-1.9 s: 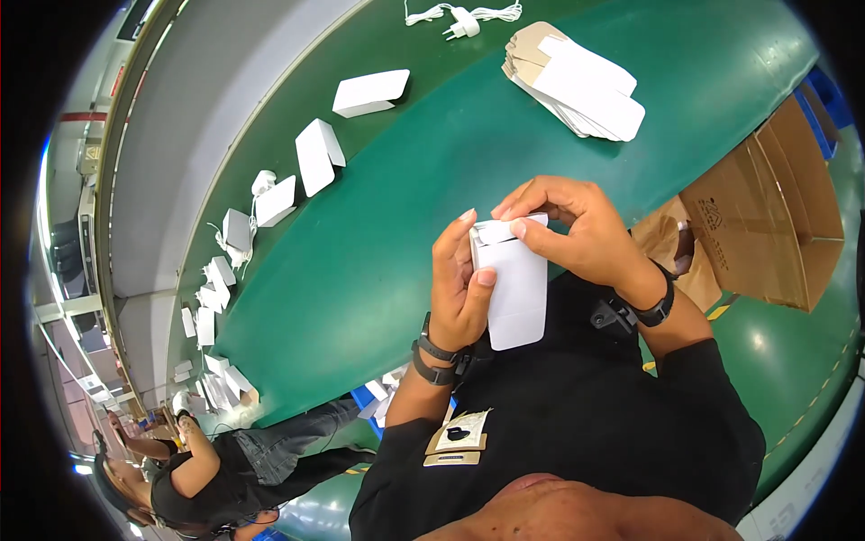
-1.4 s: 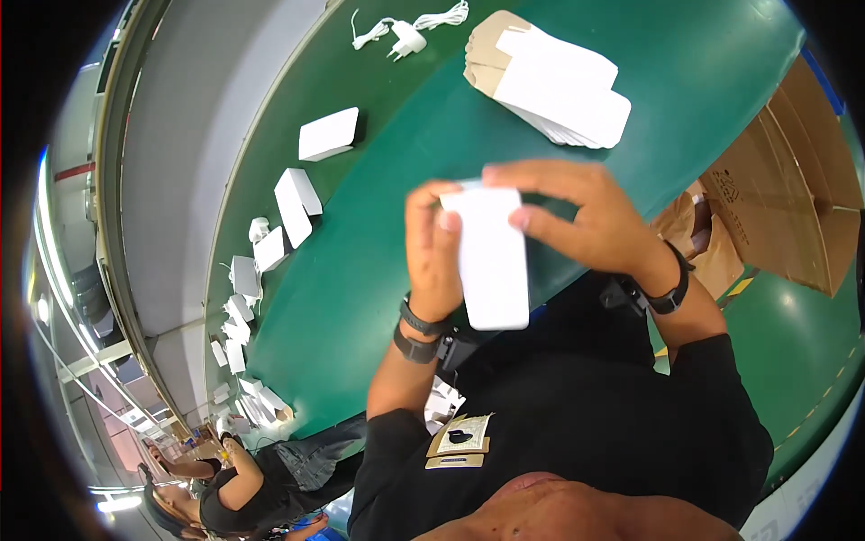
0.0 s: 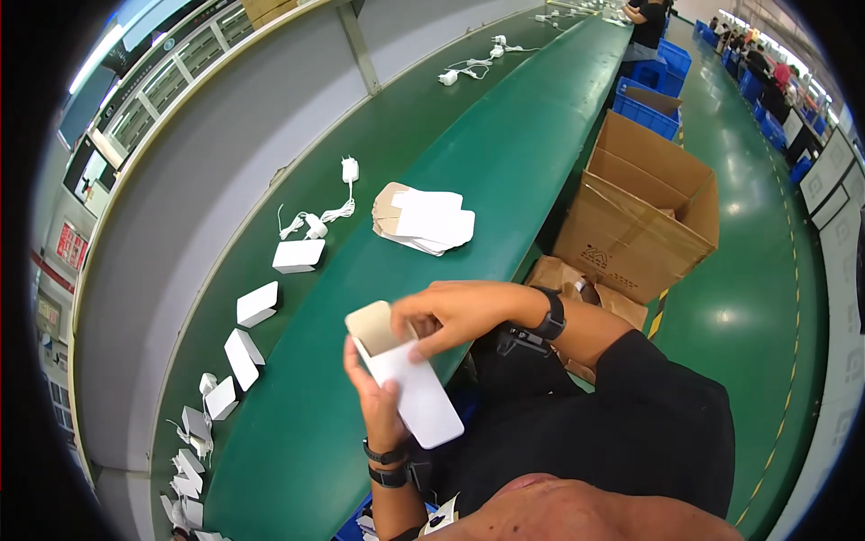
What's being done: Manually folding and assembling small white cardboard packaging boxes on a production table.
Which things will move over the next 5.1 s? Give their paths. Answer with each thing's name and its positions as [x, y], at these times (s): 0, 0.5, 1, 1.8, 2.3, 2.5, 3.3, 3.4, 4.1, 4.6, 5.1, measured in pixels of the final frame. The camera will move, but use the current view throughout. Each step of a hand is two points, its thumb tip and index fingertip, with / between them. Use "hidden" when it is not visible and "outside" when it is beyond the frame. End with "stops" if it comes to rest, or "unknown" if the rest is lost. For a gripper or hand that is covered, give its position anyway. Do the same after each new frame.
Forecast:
small white cardboard box: [404, 376] [418, 379] [406, 355] [405, 285] [332, 214] [333, 204] stops
small white cardboard box: hidden hidden hidden hidden [429, 196] [440, 188] [428, 318] [432, 314] [450, 288] [458, 269] [453, 237]
left hand: [393, 385]/[371, 332] [384, 365]/[363, 345] [411, 356]/[354, 325] [392, 278]/[386, 265] [307, 210]/[293, 209] [374, 238]/[363, 227] [433, 343]/[416, 290] [418, 323]/[390, 292] [431, 295]/[390, 278] [447, 292]/[416, 267] [434, 259]/[419, 242]
right hand: [419, 362]/[398, 338] [410, 343]/[401, 333] [410, 327]/[401, 324] [422, 274]/[406, 260] [440, 222]/[435, 199] [451, 206]/[447, 190] [447, 301]/[433, 282] [457, 303]/[437, 288] [448, 263]/[442, 264] [456, 254]/[445, 253] [460, 223]/[447, 229]

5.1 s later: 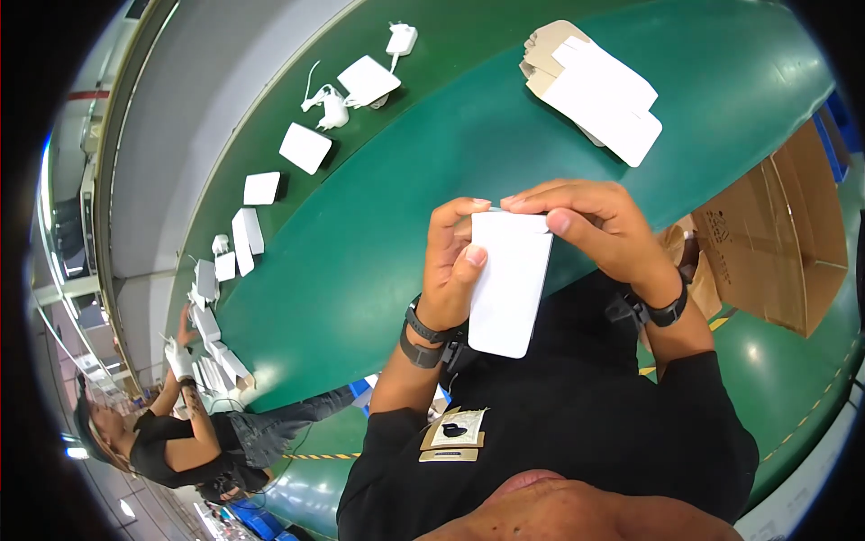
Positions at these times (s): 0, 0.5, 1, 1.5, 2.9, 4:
small white cardboard box: [508, 281] [545, 216] [448, 44] [463, 15] stops
small white cardboard box: hidden hidden [608, 63] [527, 124] [646, 244] [513, 33]
left hand: [481, 252]/[474, 202] [504, 204]/[504, 172] [411, 52]/[408, 57] [500, 163]/[500, 108] [590, 238]/[572, 184] [476, 15]/[483, 17]
right hand: [548, 225]/[525, 214] [569, 207]/[549, 190] [602, 96]/[605, 76] [541, 200]/[546, 175] [623, 202]/[617, 188] [626, 73]/[636, 40]

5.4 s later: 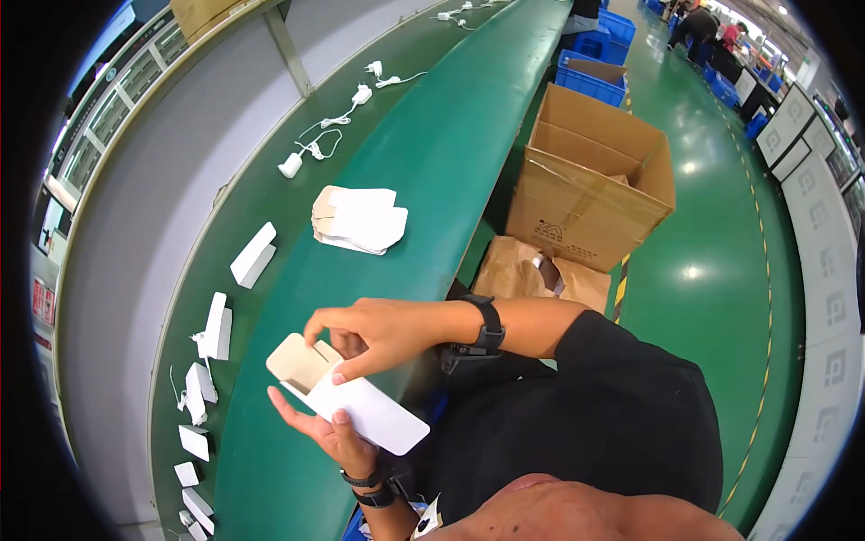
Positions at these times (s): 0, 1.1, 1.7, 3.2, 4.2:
small white cardboard box: [349, 396] [368, 347] [366, 310] [286, 206] [286, 206]
small white cardboard box: hidden hidden hidden [374, 293] [427, 271]
left hand: [332, 414]/[291, 374] [391, 361]/[327, 343] [361, 333]/[342, 314] [340, 337]/[359, 280] [412, 270]/[364, 245]
right hand: [348, 389]/[331, 365] [379, 332]/[361, 327] [381, 308]/[357, 303] [387, 264]/[368, 234] [416, 232]/[409, 233]

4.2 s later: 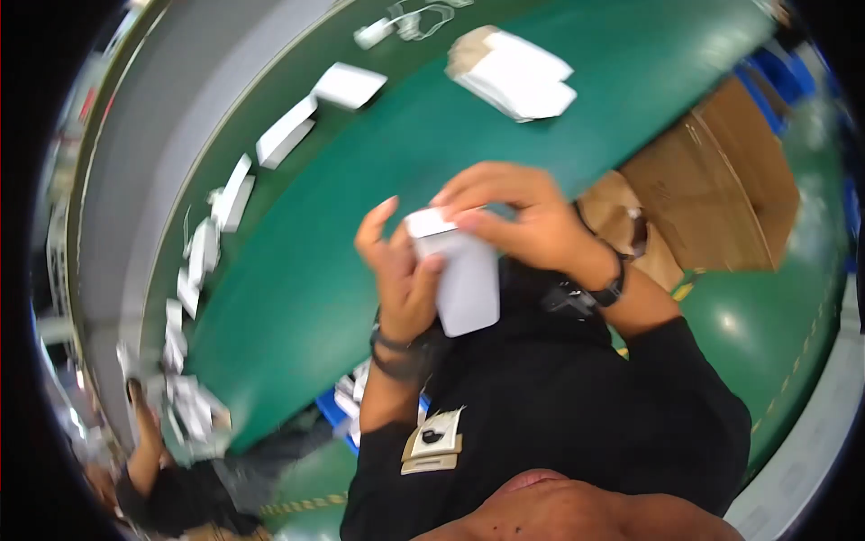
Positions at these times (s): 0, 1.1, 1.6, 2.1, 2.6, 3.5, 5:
small white cardboard box: [457, 268] [411, 81] [355, 53] [362, 57] stops
small white cardboard box: hidden [501, 50] [525, 44] [501, 154] [498, 198] [524, 180] [403, 26]
left hand: [442, 254]/[391, 203] [394, 60]/[379, 55] [407, 43]/[379, 29] [514, 172]/[481, 94] [492, 195]/[455, 139] [504, 183]/[473, 143] [559, 116]/[513, 57]
right hand: [462, 223]/[453, 217] [518, 80]/[516, 41] [547, 63]/[544, 35] [542, 122]/[527, 88] [520, 152]/[500, 115] [525, 148]/[513, 145] [558, 94]/[531, 52]

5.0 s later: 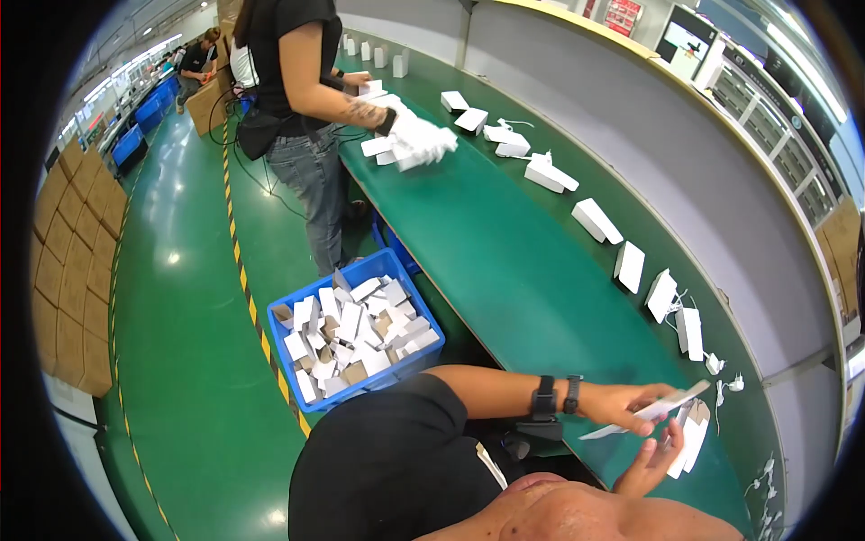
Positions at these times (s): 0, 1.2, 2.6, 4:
small white cardboard box: [651, 410] [643, 432] [714, 368] [714, 368]
small white cardboard box: hidden hidden [690, 446] [633, 481]
left hand: [646, 441]/[679, 407] [616, 432]/[638, 387] [690, 379]/[694, 358] [662, 472]/[679, 457]
right hand: [657, 440]/[683, 418] [640, 433]/[642, 427] [686, 463]/[691, 459] [676, 484]/[682, 467]

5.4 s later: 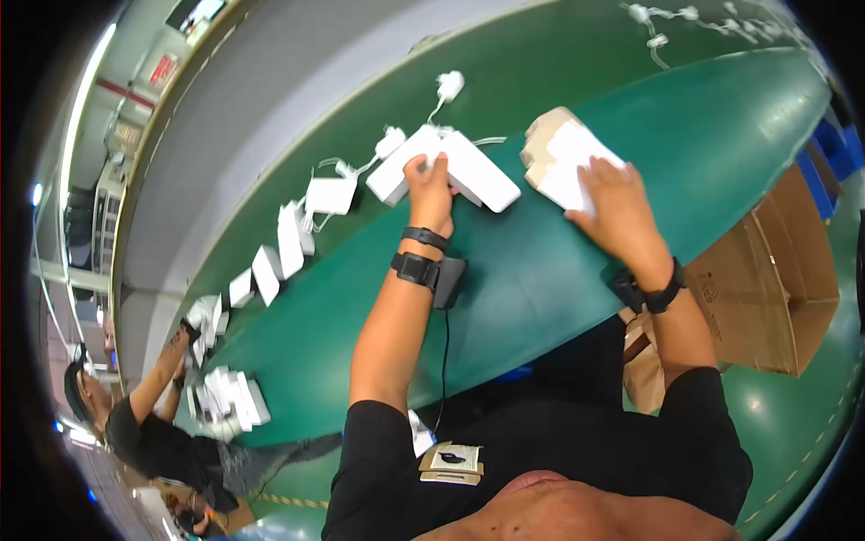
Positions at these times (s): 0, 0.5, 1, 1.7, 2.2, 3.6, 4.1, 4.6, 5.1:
small white cardboard box: [477, 170] [445, 114] stops
small white cardboard box: [570, 160] [492, 207] [520, 363] [521, 343] [533, 317] [524, 157] [501, 88] [501, 88] [522, 78]
flat white cardboard box blank: hidden hidden hidden hidden hidden [607, 124] [617, 130] [571, 185] [605, 171]
left hand: [441, 155]/[426, 152] [485, 243]/[484, 187] [488, 356]/[494, 282] [506, 307]/[490, 274] [529, 323]/[485, 274] [495, 136]/[488, 133] [556, 142]/[528, 131] [525, 155]/[498, 136] [498, 100]/[471, 99]
right hand: [579, 202]/[581, 167] [526, 271]/[530, 251] [541, 345]/[541, 314] [551, 307]/[538, 291] [550, 286]/[534, 281] [609, 176]/[610, 135] [632, 167]/[625, 151] [616, 215]/[605, 200] [645, 181]/[638, 171]

